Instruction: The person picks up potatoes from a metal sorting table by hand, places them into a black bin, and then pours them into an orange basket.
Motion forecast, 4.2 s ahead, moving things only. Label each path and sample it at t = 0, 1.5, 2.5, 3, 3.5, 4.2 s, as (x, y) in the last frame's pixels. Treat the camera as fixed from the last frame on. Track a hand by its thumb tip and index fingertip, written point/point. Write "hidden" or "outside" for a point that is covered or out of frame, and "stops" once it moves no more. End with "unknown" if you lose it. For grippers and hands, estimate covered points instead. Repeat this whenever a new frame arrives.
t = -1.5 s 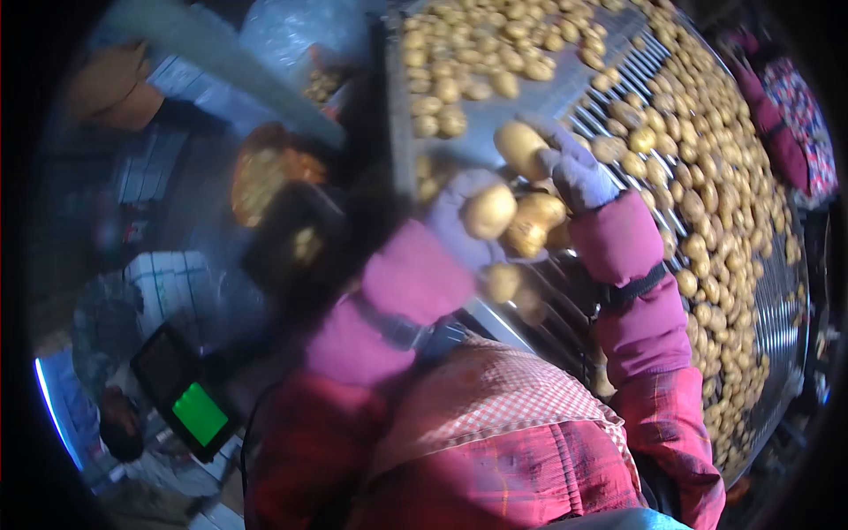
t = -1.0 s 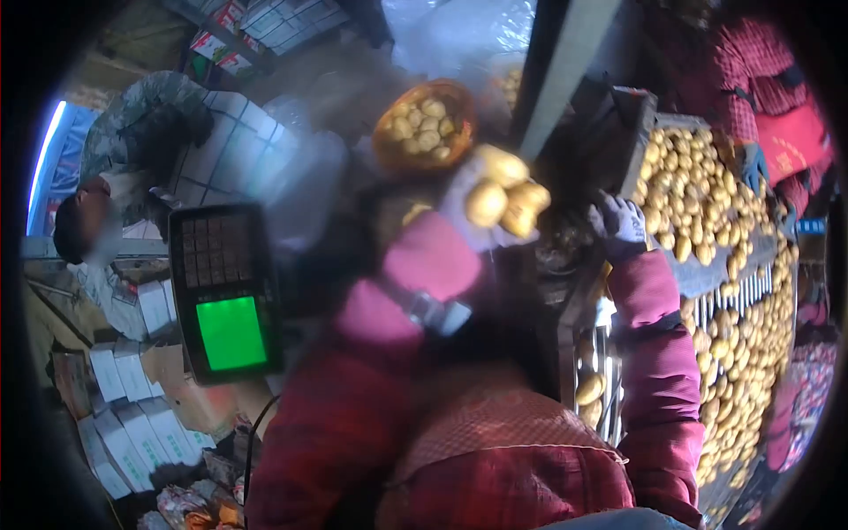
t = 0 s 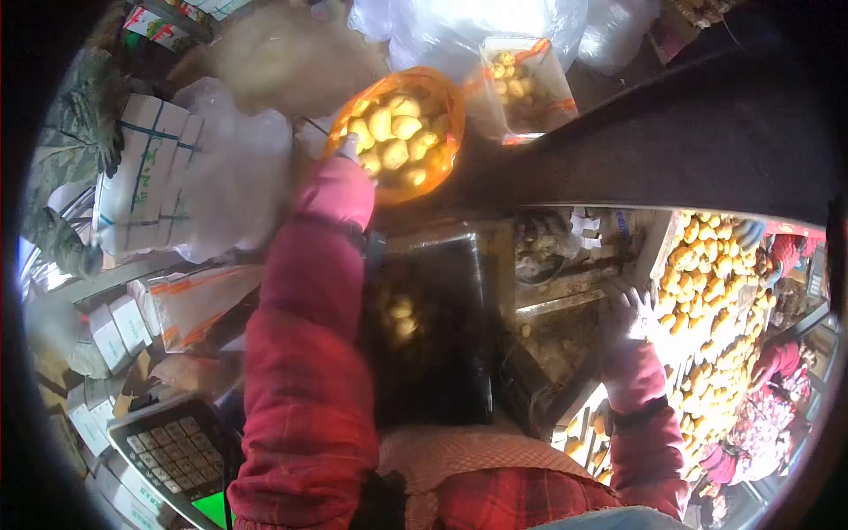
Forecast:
handful of yellow potatoes: hidden hidden (595, 481) (589, 459) (602, 468) (611, 476)
left hand: (351, 126)/(361, 137) (607, 454)/(607, 433) (612, 466)/(619, 448) (608, 448)/(609, 441) (613, 454)/(627, 453) (621, 469)/(632, 456)
right hand: (609, 298)/(610, 287) (624, 457)/(642, 442) (604, 493)/(623, 470) (668, 401)/(681, 388) (641, 457)/(657, 447) (693, 410)/(696, 393)

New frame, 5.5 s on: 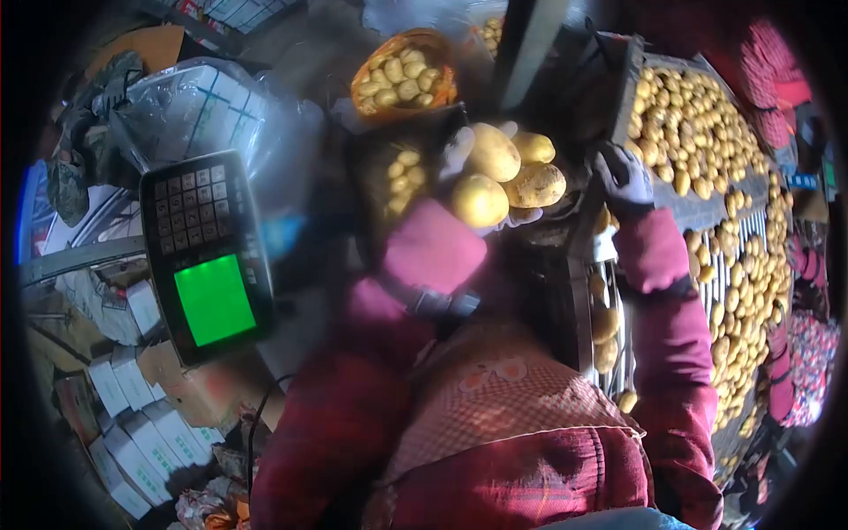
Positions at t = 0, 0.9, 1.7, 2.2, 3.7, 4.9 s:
handful of yellow potatoes: (504, 176) (478, 118) (397, 74) hidden hidden hidden
left hand: (499, 166)/(502, 154) (442, 91)/(463, 90) (395, 46)/(395, 57) (416, 88)/(417, 72) (583, 267)/(595, 248) (626, 335)/(638, 301)
right hand: (596, 159)/(599, 141) (463, 163)/(491, 124) (613, 111)/(617, 90) (627, 125)/(630, 118) (705, 260)/(715, 249) (722, 335)/(736, 332)

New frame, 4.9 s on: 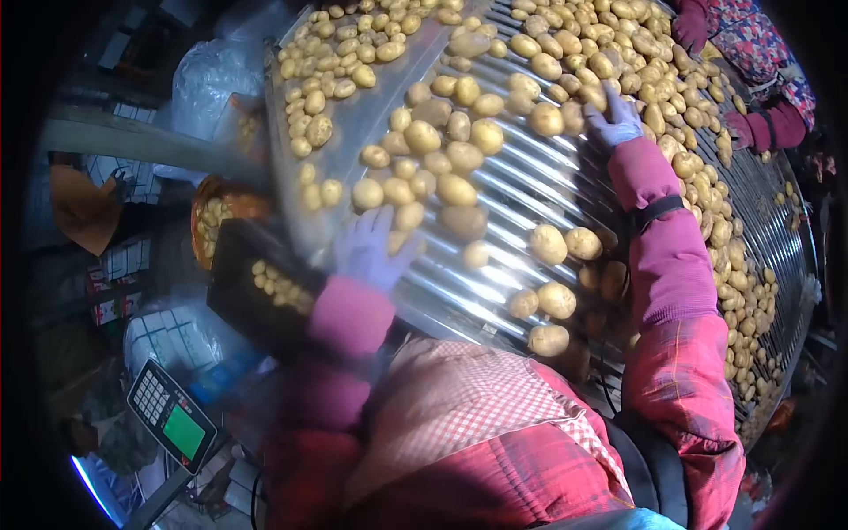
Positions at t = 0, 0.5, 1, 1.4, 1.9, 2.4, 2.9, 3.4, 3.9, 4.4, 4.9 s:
large brownish potato: (461, 221) (461, 221) (461, 221) (461, 221) (434, 211) (387, 237) (293, 264) (188, 276) hidden hidden hidden
round yellow potato: hidden hidden hidden hidden hidden hidden (313, 242) (192, 280) hidden hidden hidden
left hand: (416, 244)/(389, 209) (417, 244)/(388, 211) (399, 233)/(381, 212) (417, 244)/(413, 222) (392, 207)/(427, 199) (346, 231)/(378, 214) (257, 272)/(283, 248) (167, 282)/(177, 271) (208, 203)/(198, 200) (222, 193)/(214, 184) (195, 197)/(198, 198)
right hand: (583, 107)/(604, 85) (557, 157)/(557, 134) (475, 198)/(485, 152) (483, 172)/(487, 147) (455, 217)/(430, 190) (459, 175)/(465, 139) (316, 251)/(311, 206) (286, 166)/(278, 147) (273, 150)/(261, 142) (260, 157)/(249, 153) (267, 155)/(258, 147)

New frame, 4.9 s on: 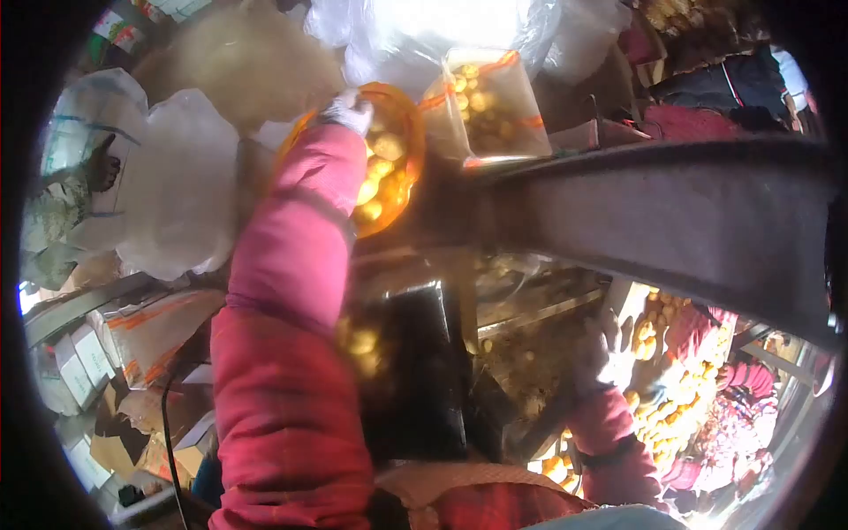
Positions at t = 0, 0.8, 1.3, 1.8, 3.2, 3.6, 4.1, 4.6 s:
left hand: (367, 98)/(360, 96) (570, 485)/(589, 475) (558, 490)/(584, 474) (569, 468)/(587, 450) (564, 464)/(585, 446) (589, 474)/(606, 460) (601, 502)/(601, 493) (617, 498)/(616, 482)
right hand: (588, 339)/(592, 319) (609, 480)/(623, 465) (578, 499)/(606, 487) (643, 463)/(658, 456) (643, 476)/(651, 464) (655, 461)/(657, 448) (664, 434)/(680, 426) (630, 498)/(650, 485)

